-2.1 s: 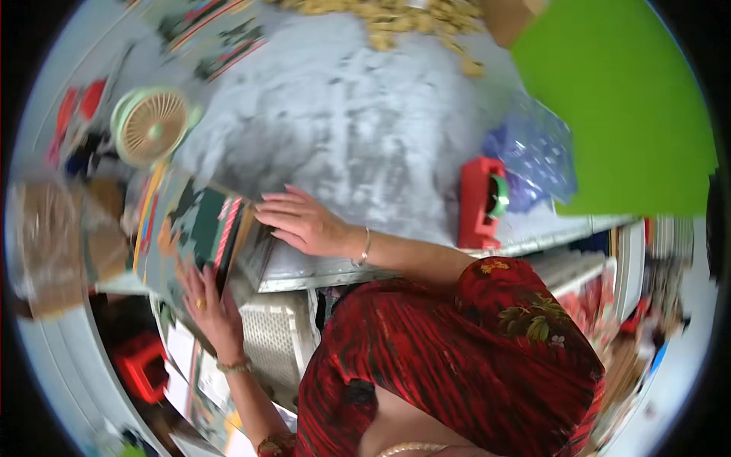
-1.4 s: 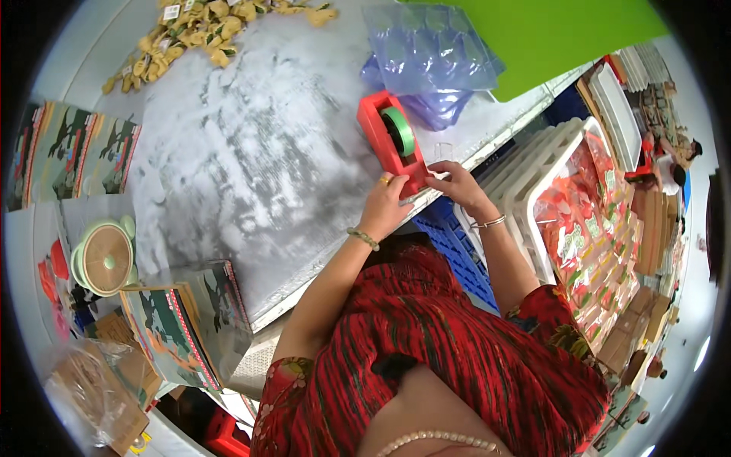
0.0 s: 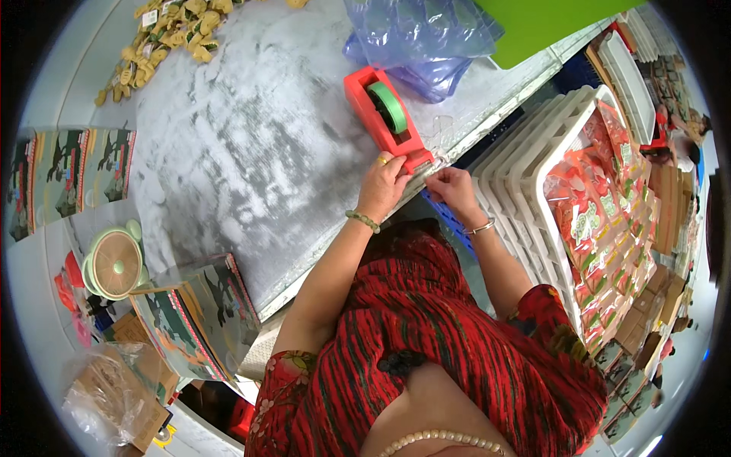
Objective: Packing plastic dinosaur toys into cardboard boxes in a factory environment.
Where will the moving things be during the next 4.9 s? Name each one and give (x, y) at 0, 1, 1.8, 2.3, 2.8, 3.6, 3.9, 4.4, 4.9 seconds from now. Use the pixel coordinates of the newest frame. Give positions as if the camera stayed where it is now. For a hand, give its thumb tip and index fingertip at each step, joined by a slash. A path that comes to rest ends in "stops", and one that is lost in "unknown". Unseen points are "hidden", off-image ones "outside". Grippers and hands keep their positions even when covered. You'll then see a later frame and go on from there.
closed dinosaur-print box: (194, 322) (194, 322) (194, 322) (194, 322) (192, 326) (208, 141) (200, 139) (165, 177) (186, 153)
left hand: (407, 178)/(403, 159) (227, 321)/(223, 325) (209, 329)/(208, 333) (208, 328)/(199, 334) (207, 370)/(205, 359) (193, 204)/(189, 196) (190, 204)/(184, 196) (169, 241)/(160, 233) (170, 227)/(163, 213)
right hand: (427, 179)/(430, 184) (240, 314)/(234, 299) (221, 321)/(220, 307) (230, 301)/(224, 283) (175, 288)/(179, 272) (259, 118)/(266, 100) (252, 108)/(256, 95) (197, 153)/(201, 136) (242, 59)/(239, 57)

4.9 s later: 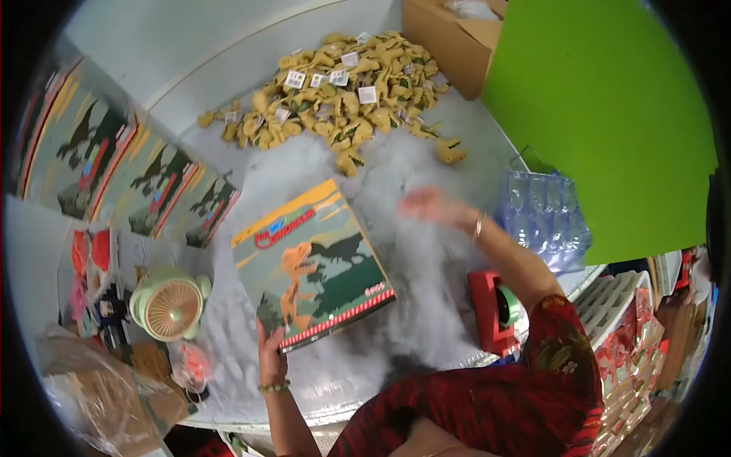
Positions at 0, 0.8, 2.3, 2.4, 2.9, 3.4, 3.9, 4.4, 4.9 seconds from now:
closed dinosaur-print box: (313, 265) (298, 321) (434, 162) stops
yellow toy dinosaur: (436, 142) (395, 138) (408, 21) (420, 24) (423, 42) (411, 111) (387, 13) (373, 61) (361, 92)
left hand: (279, 329)/(267, 306) (256, 385)/(259, 375) (367, 204)/(363, 186) (344, 204)/(339, 193) (345, 216)/(339, 206) (336, 212)/(327, 201) (336, 217)/(328, 206) (334, 216)/(328, 206) (290, 228)/(293, 219)
right hand: (407, 214)/(397, 204) (359, 116)/(367, 107) (411, 26)/(411, 18) (415, 32)/(417, 27) (419, 59)/(424, 50) (401, 110)/(392, 95) (382, 20)/(389, 8) (366, 66)/(366, 53) (356, 94)/(347, 75)

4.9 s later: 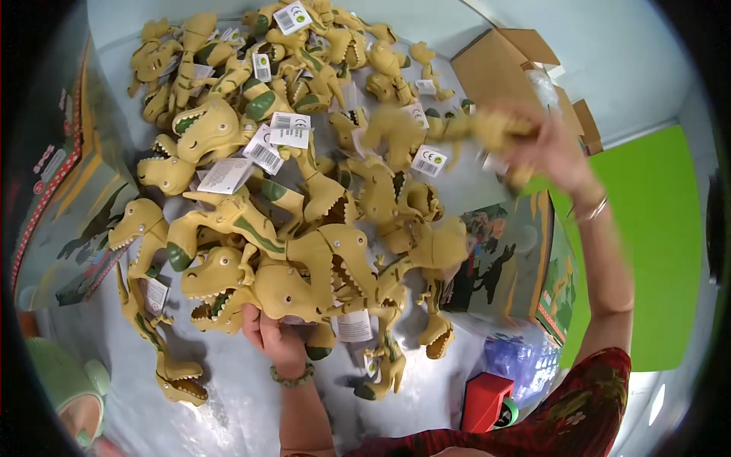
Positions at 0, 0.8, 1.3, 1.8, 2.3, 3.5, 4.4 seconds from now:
closed dinosaur-print box: (508, 260) (508, 260) (508, 260) (508, 260) (508, 260) (508, 260) (530, 167)
yellow toy dinosaur: (463, 128) (424, 118) (498, 169) (457, 129) (414, 16) (613, 185) (554, 169)
left hand: (266, 309)/(269, 288) (279, 313)/(271, 303) (228, 407)/(217, 389) (234, 402)/(217, 383) (239, 410)/(216, 394) (257, 440)/(237, 434) (497, 172)/(511, 146)
right hand: (502, 149)/(488, 104) (434, 135)/(442, 116) (526, 204)/(511, 156) (474, 149)/(472, 132) (419, 26)/(435, 13) (608, 239)/(602, 208) (563, 196)/(559, 187)

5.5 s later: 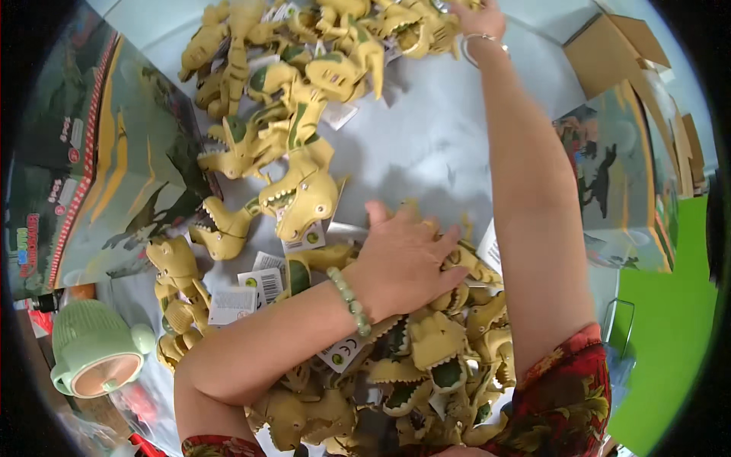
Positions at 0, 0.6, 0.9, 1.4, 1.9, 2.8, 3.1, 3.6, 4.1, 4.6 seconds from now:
yellow toy dinosaur: (459, 9) (580, 68) outside (504, 3) (481, 97) outside (394, 13) (413, 217) (621, 381) hidden
pile of yellow toy dinosaurs: (343, 274) (351, 268) (334, 264) (340, 269) (339, 273) (353, 269) (345, 280) (355, 356) (338, 386) (338, 386)
left hand: (458, 272)/(447, 231) (456, 271)/(440, 237) (461, 274)/(446, 242) (459, 272)/(445, 239) (453, 272)/(442, 245) (370, 192)/(356, 160) (358, 201)/(351, 164) (296, 305)/(301, 277) outside outside
right hand: outside (580, 91)/(588, 67) outside outside (490, 108)/(496, 72) outside (404, 18)/(407, 3) (433, 260)/(423, 189) (589, 423)/(628, 371) outside

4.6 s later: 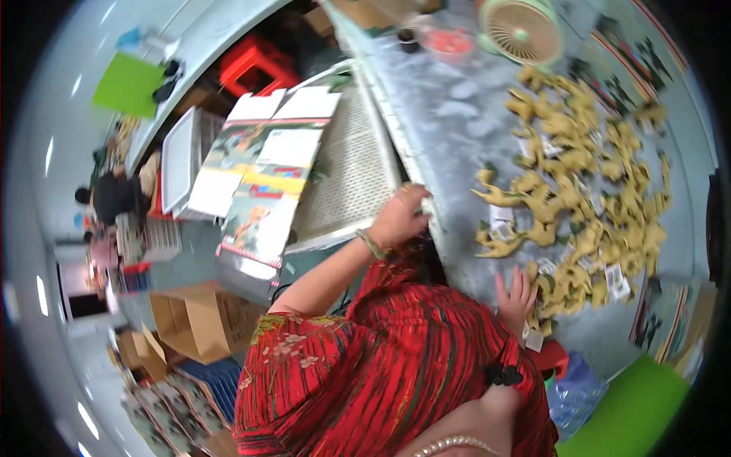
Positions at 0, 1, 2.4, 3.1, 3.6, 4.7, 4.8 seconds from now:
dinosaur-print box with white flaps: (260, 166) (271, 177) (192, 97) (408, 103) (429, 106) (415, 116) (417, 119)
left hand: (424, 216)/(423, 194) (263, 203)/(255, 202) (107, 165)/(103, 163) (334, 76)/(361, 71) (364, 104)/(339, 62) (349, 92)/(362, 67) (344, 98)/(362, 81)
right hand: (500, 298)/(510, 272) (344, 114)/(353, 111) unknown

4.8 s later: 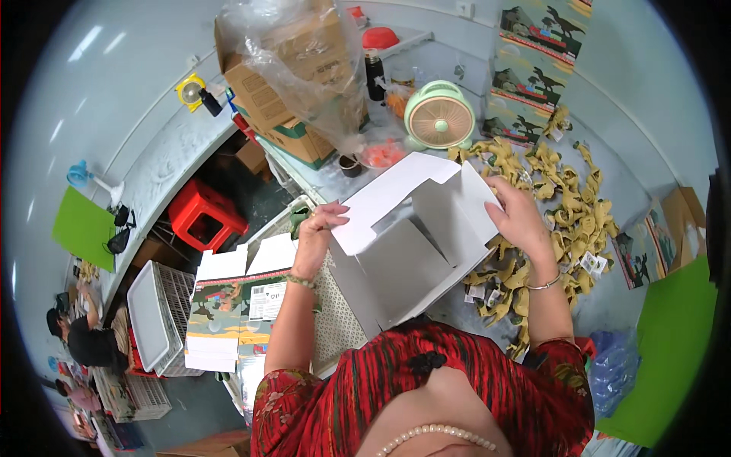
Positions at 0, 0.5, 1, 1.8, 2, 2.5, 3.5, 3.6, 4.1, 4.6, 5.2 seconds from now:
dinosaur-print box with white flaps: (411, 238) (406, 241) (405, 239) (405, 227) (407, 228) (400, 225) (403, 227) (402, 228) (401, 228) (353, 265) (383, 226)
left hand: (328, 236)/(342, 217) (336, 242)/(337, 240) (357, 234)/(343, 228) (382, 237)/(367, 217) (383, 239)/(370, 204) (380, 236)/(372, 204) (356, 207)/(353, 182) (358, 207)/(348, 180) (329, 216)/(351, 214) (294, 355)/(288, 327) (311, 260)/(318, 252)
right hand: (490, 206)/(487, 181) (482, 200)/(470, 182) (435, 208)/(435, 205) (432, 233)/(437, 185) (441, 225)/(442, 178) (452, 229)/(422, 190) (419, 253)/(414, 225) (431, 232)/(433, 203) (445, 204)/(439, 208) (459, 241)/(432, 231) (451, 257)/(452, 227)

